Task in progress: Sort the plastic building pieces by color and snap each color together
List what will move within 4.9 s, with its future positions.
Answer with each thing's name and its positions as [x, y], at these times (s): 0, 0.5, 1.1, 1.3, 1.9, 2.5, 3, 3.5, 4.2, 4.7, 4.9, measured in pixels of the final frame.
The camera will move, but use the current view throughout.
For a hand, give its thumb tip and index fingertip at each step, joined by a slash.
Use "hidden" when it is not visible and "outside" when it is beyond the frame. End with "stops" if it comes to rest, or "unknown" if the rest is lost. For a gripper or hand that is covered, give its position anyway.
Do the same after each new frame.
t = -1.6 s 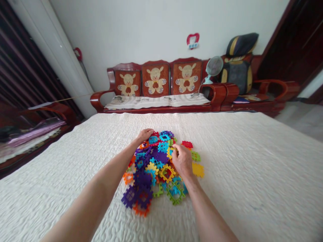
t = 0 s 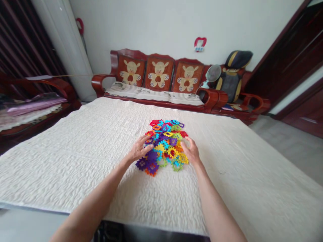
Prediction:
pile of colorful plastic building pieces: [164, 145] [165, 145] [166, 144] [165, 143] [166, 142] [166, 140] [166, 138] stops
left hand: [152, 145]/[152, 137] [154, 172]/[153, 151] [154, 161]/[153, 148] [154, 160]/[153, 148] [160, 166]/[159, 148] [164, 157]/[162, 144] [163, 153]/[163, 143] [162, 148]/[161, 139] [163, 128]/[163, 121] [159, 129]/[161, 126] [163, 132]/[163, 129]
right hand: [181, 142]/[184, 137] [173, 169]/[178, 150] [173, 176]/[177, 151] [171, 170]/[176, 152] [172, 162]/[183, 146] [171, 155]/[181, 144] [168, 152]/[178, 144] [169, 146]/[177, 141] [171, 125]/[175, 121] [176, 136]/[175, 131] [177, 135]/[177, 131]

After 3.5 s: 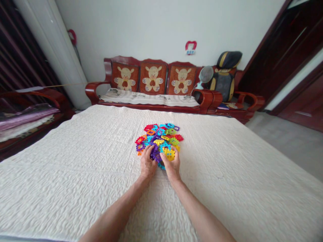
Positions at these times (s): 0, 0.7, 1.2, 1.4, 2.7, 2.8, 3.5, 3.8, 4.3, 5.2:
left hand: [156, 154]/[154, 145] [157, 133]/[157, 125] [152, 134]/[155, 131] [157, 138]/[157, 134] [160, 139]/[159, 134] [161, 138]/[160, 133] [146, 133]/[146, 132] [145, 129]/[147, 133] [145, 128]/[147, 128] [144, 127]/[146, 129]
right hand: [162, 152]/[171, 146] [165, 130]/[169, 125] [170, 140]/[169, 136] [171, 140]/[171, 135] [172, 139]/[170, 136] [176, 137]/[174, 135] [180, 136]/[179, 135] [183, 136]/[182, 135] [174, 124]/[175, 123] [168, 123]/[166, 123]

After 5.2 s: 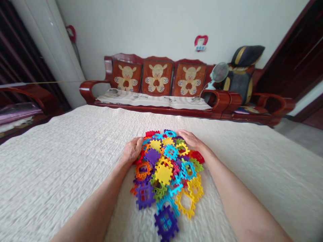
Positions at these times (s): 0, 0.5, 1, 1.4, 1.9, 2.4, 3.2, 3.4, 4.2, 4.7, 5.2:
yellow plastic frame piece: [182, 149] [182, 149] [182, 149] [182, 149] [181, 151] [185, 152] [193, 152] [190, 154] hidden hidden [192, 154]
right hand: [178, 132]/[174, 132] [196, 145]/[194, 145] [191, 152]/[188, 148] [189, 149]/[187, 146] [183, 150]/[183, 145] [183, 149]/[182, 146] [191, 153]/[189, 146] [191, 151]/[189, 145] [183, 148]/[183, 149] [178, 149]/[175, 144] [169, 167]/[164, 158]

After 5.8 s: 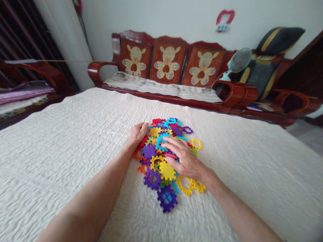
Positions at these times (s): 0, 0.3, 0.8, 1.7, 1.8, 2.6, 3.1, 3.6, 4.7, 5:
left hand: [147, 123]/[148, 130] [147, 123]/[147, 131] [148, 124]/[148, 130] [146, 123]/[147, 128] [145, 123]/[147, 127] [145, 123]/[147, 128] [142, 122]/[146, 126] [144, 159]/[142, 144] [165, 203]/[161, 171] [165, 203]/[162, 171]
right hand: [168, 158]/[161, 148] [168, 153]/[165, 142] [168, 155]/[158, 150] [178, 143]/[173, 139] [181, 141]/[176, 139] [189, 137]/[185, 136] [191, 139]/[191, 133] [188, 175]/[192, 162] [189, 174]/[188, 165] [190, 175]/[188, 166]

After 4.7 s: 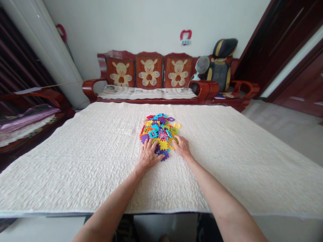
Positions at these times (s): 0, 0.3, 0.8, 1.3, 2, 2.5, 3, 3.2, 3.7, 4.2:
left hand: [163, 155]/[158, 141] [163, 155]/[158, 141] [161, 154]/[157, 141] [160, 154]/[156, 142] [160, 153]/[156, 141] [159, 152]/[155, 141] [158, 150]/[155, 141] [157, 149]/[155, 142] [143, 126]/[140, 126] [151, 129]/[150, 126]

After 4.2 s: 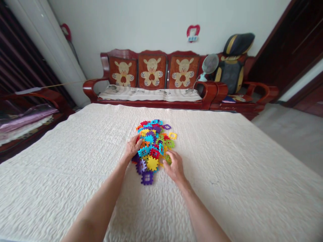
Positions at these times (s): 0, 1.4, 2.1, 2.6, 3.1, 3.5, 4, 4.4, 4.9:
pile of colorful plastic building pieces: [153, 149] [153, 151] [152, 152] [156, 153] [156, 153] [155, 146] [153, 144] [151, 139] [150, 140]
orange plastic frame piece: hidden hidden [150, 140] [177, 141] [172, 139] hidden hidden hidden hidden
left hand: [141, 139]/[141, 135] [135, 132]/[137, 130] [131, 131]/[134, 128] [137, 130]/[138, 126] [148, 126]/[148, 122] [172, 177]/[175, 160] [159, 173]/[163, 163] [156, 154]/[158, 146] [158, 147]/[157, 138]
right hand: [165, 160]/[165, 153] [158, 139]/[155, 136] [150, 138]/[150, 136] [175, 131]/[176, 128] [174, 131]/[172, 131] [172, 132]/[170, 132] [170, 136]/[169, 135] [168, 131]/[166, 131] [167, 133]/[167, 131]

